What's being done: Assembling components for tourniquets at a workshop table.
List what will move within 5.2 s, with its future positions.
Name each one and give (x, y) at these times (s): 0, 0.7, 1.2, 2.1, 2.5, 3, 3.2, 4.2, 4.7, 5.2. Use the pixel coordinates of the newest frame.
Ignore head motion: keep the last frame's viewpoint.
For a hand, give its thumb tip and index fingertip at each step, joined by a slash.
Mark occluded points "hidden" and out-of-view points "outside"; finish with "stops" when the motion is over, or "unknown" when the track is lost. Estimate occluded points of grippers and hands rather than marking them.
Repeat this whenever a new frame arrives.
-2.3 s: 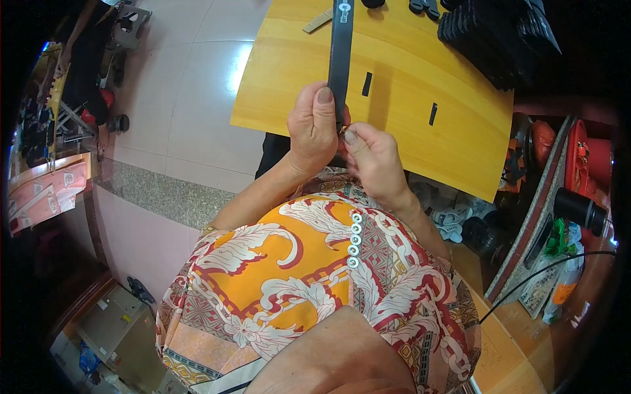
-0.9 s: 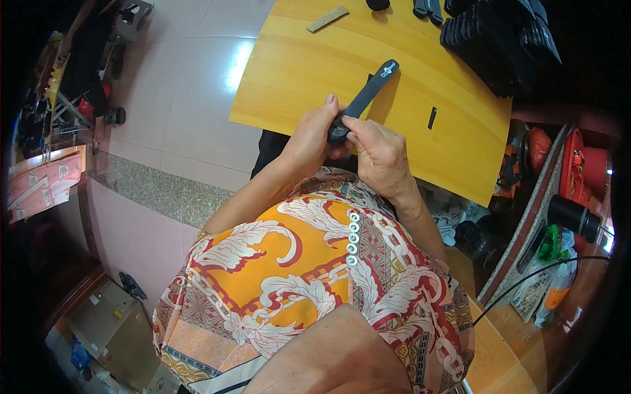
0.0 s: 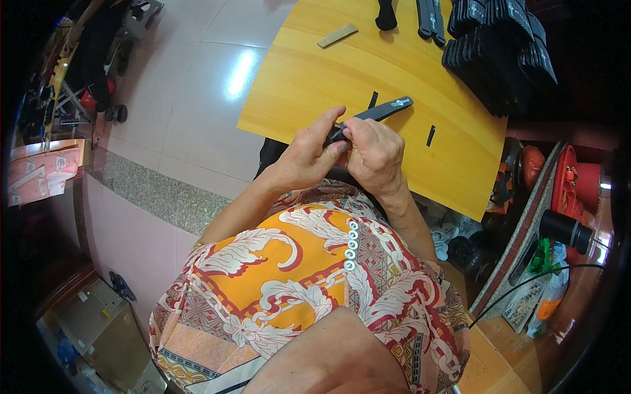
bundle of black straps: (370, 116) (355, 104) (352, 96) (340, 115) (336, 87) (341, 87) (341, 91) (343, 99) stops
black strap with white logo: hidden (357, 100) (342, 108) (517, 145) (433, 86) (437, 76) stops
small metal pick: hidden (369, 102) hidden hidden hidden hidden hidden (338, 148) stops
left hand: (339, 143)/(341, 106) (335, 137)/(327, 105) (323, 136)/(328, 111) (320, 141)/(330, 144) (321, 112)/(331, 115) (327, 114)/(337, 117) (325, 114)/(336, 119) (323, 107)/(342, 120) (327, 108)/(340, 125) (329, 110)/(338, 128)
right hand: (343, 139)/(350, 130) (372, 101)/(377, 96) (344, 129)/(346, 118) (544, 139)/(539, 143) (411, 78)/(414, 81) (414, 71)/(418, 70) (418, 76)/(422, 73) (348, 154)/(348, 146) (352, 154)/(351, 147) (351, 155)/(352, 154)

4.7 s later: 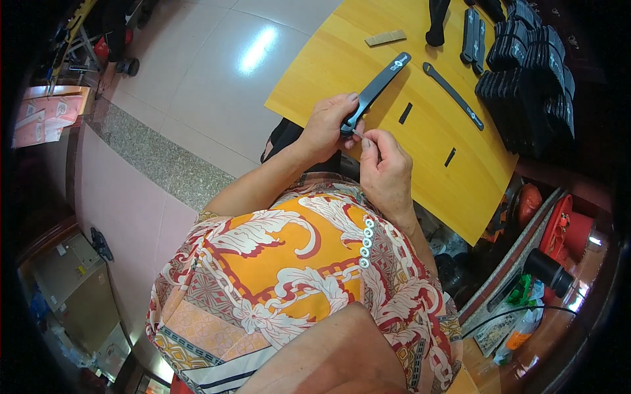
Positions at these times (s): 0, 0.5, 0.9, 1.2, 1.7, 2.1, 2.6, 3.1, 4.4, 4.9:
bundle of black straps: (371, 92) (372, 89) (377, 91) (377, 91) (384, 98) (386, 89) (376, 74) (373, 77) (384, 99) (385, 95)
small metal pick: (358, 136) (358, 136) (361, 140) (362, 137) (363, 139) (370, 141) (370, 148) (365, 150) hidden hidden
left hand: (354, 95)/(362, 114) (355, 98)/(359, 117) (362, 103)/(364, 120) (366, 108)/(366, 118) (370, 108)/(372, 118) (381, 95)/(391, 111) (375, 90)/(380, 103) (370, 92)/(378, 103) (367, 145)/(371, 109) (369, 135)/(371, 101)
right hand: (367, 143)/(368, 137) (365, 145)/(365, 144) (363, 147)/(364, 146) (370, 142)/(373, 145) (370, 147)/(373, 144) (374, 149)/(379, 149) (369, 151)/(371, 151) (364, 158)/(369, 161) (372, 144)/(375, 126) (370, 133)/(383, 109)

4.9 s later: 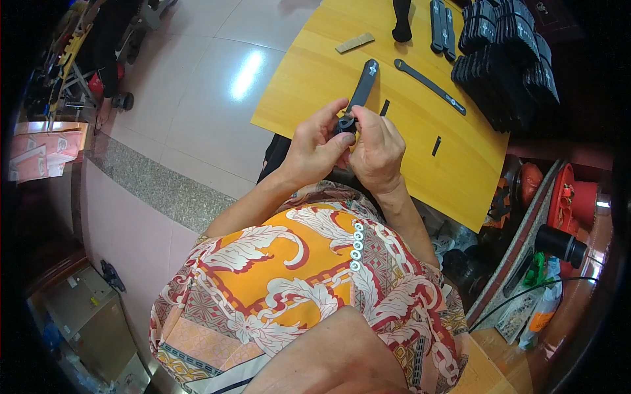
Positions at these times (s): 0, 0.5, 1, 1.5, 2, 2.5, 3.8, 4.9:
bundle of black straps: (359, 96) (363, 102) (366, 104) (372, 102) (381, 150) (331, 90) (349, 84) (349, 85)
black strap with white logo: (348, 119) (351, 114) (360, 112) (372, 106) (433, 127) (525, 175) (426, 84) (426, 84)
small metal pick: hidden hidden (374, 131) hidden hidden hidden (349, 131) (342, 126)
left hand: (349, 137)/(347, 104) (336, 139)/(342, 127) (340, 124)/(351, 127) (348, 124)/(361, 134) (359, 147)/(363, 162) (298, 106)/(310, 115) (326, 97)/(337, 103) (336, 99)/(344, 111)
right hand: (350, 135)/(357, 109) (368, 122)/(360, 108) (367, 143)/(376, 120) (364, 133)/(372, 117) (484, 111)/(485, 109) (544, 172)/(545, 172) (355, 134)/(355, 126) (349, 133)/(352, 123)

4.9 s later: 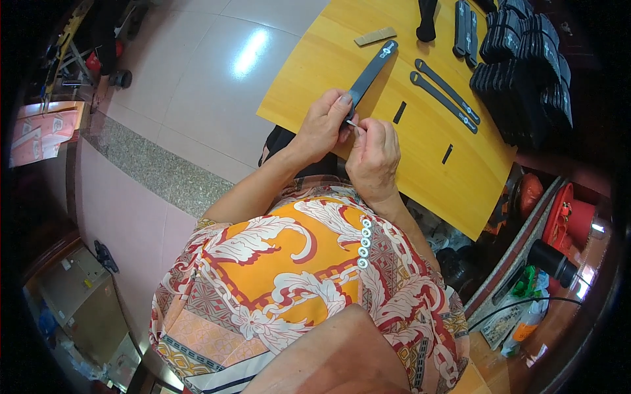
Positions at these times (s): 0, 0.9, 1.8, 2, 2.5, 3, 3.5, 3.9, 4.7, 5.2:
black strap with white logo: (449, 90) (449, 90) (449, 90) (449, 90) (449, 90) (439, 71) (435, 68) (434, 76) stops
small metal pick: (352, 124) (353, 132) (351, 130) (354, 129) (354, 130) (354, 131) (351, 138) (391, 110) (339, 130) (352, 130)
left hand: (348, 95)/(355, 108) (352, 107)/(353, 106) (350, 111)/(348, 110) (350, 112)/(349, 110) (353, 110)/(354, 120) (362, 89)/(369, 104) (363, 95)/(363, 107) (354, 87)/(363, 99) (348, 89)/(354, 99) (350, 88)/(363, 103)
right hand: (359, 132)/(364, 122) (352, 138)/(357, 142) (350, 137)/(354, 139) (358, 132)/(361, 135) (367, 126)/(369, 126) (360, 138)/(360, 138) (363, 147)/(366, 146) (398, 116)/(401, 110) (353, 128)/(348, 120) (359, 137)/(359, 127)

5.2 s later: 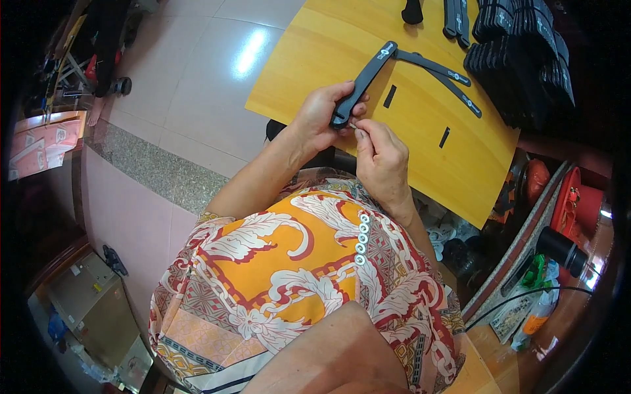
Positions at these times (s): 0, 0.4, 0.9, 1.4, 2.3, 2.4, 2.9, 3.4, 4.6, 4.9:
bundle of black straps: (361, 85) (361, 86) (364, 86) (367, 83) (359, 70) (364, 74) (346, 88) (378, 67) (352, 84) (357, 82)
black strap with white logo: (432, 66) (432, 66) (432, 66) (432, 66) (432, 66) (432, 66) (442, 94) (433, 105) stops
black strap with white logo: (451, 85) (451, 85) (451, 85) (451, 85) (451, 85) (451, 85) (452, 123) (438, 131) stops
black strap with white logo: hidden hidden hidden hidden hidden hidden (354, 76) (352, 89) (564, 184) (496, 128)
small metal pick: (353, 125) (351, 123) (351, 124) (344, 114) (330, 95) (331, 101) (342, 94) (354, 87) hidden hidden
left hand: (350, 81)/(364, 96) (349, 82)/(363, 97) (356, 86)/(367, 99) (349, 87)/(365, 94) (340, 109)/(333, 78) (337, 109)/(336, 82) (336, 101)/(341, 80) (349, 99)/(359, 97) (320, 99)/(329, 104) (322, 96)/(331, 103)
right hand: (361, 132)/(360, 122) (358, 132)/(359, 121) (356, 133)/(357, 123) (359, 132)/(355, 108) (347, 96)/(348, 83) (346, 99)/(346, 87) (372, 73)/(371, 57) (371, 89)/(367, 74) (577, 187)/(574, 185) (496, 116)/(495, 117)

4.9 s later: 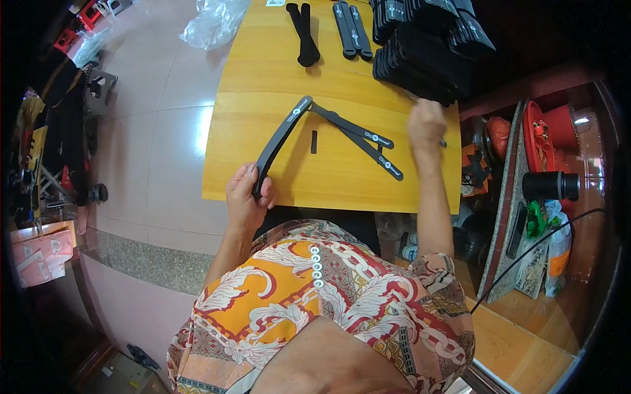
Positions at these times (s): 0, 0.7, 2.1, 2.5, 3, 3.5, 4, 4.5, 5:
bundle of black straps: (276, 142) (279, 147) (247, 128) (264, 124) (271, 134) stops
black strap with white logo: (355, 127) (354, 122) (367, 104) (362, 103) stops
black strap with white logo: (369, 149) (363, 130) (371, 109) (350, 133) stops
black strap with white logo: (426, 116) (380, 91) stops
left hand: (252, 166)/(262, 169) (244, 174)/(259, 173) (218, 159)/(237, 155) (252, 144)/(264, 141) (262, 149)/(272, 152) (262, 146)/(271, 146) (271, 149)/(275, 148) (278, 155)/(275, 149) (267, 151)/(277, 151)
right hand: (422, 105)/(421, 106) (349, 130)/(353, 112) (367, 110)/(375, 103) (351, 122)/(350, 117) (285, 170)/(283, 164) (281, 167)/(281, 164) (285, 168)/(285, 164) (291, 175)/(291, 172) (288, 170)/(287, 168)

